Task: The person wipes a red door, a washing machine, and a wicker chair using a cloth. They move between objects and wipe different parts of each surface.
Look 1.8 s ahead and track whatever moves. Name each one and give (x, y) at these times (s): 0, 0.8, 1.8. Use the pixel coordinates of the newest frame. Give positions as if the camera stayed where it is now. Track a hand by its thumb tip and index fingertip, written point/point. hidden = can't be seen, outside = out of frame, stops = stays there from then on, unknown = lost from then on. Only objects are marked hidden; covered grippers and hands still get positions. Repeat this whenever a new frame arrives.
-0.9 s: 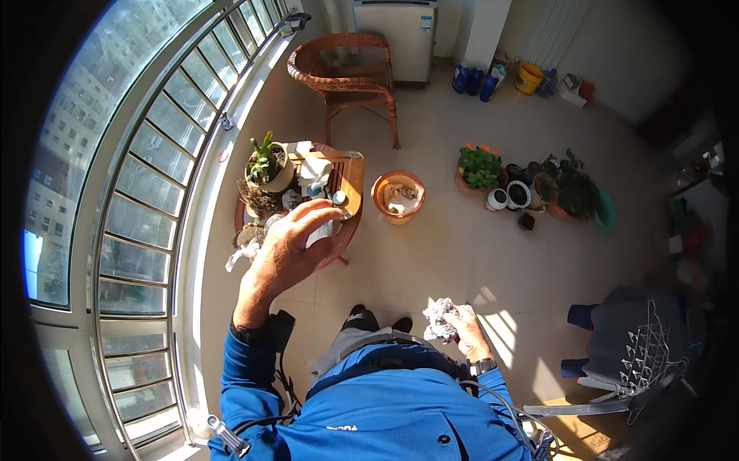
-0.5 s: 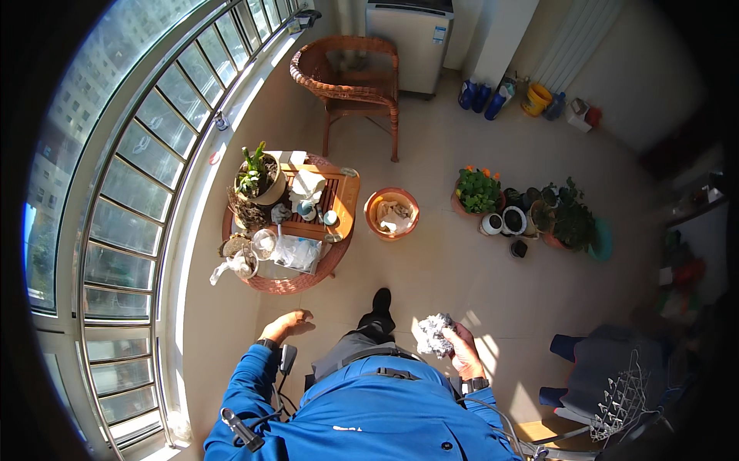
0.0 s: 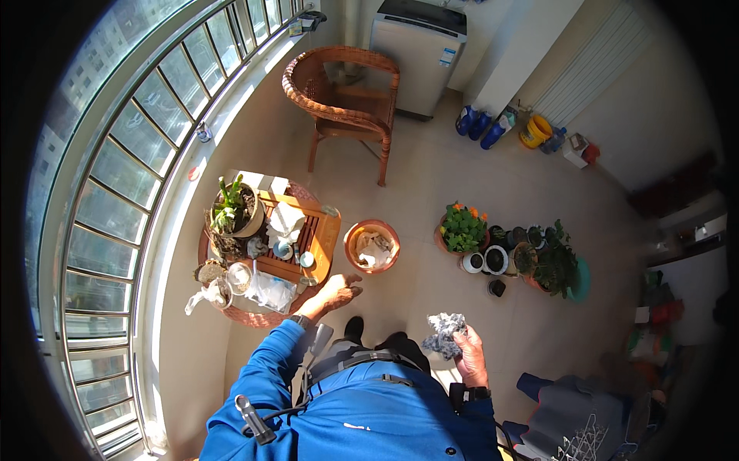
crumpled gray cloth: (445, 335) (487, 204) (395, 111)
left hand: (359, 292)/(358, 281) (390, 202)/(382, 199) (312, 122)/(310, 132)
right hand: (455, 333)/(453, 320) (493, 206)/(485, 195) (399, 109)/(392, 109)

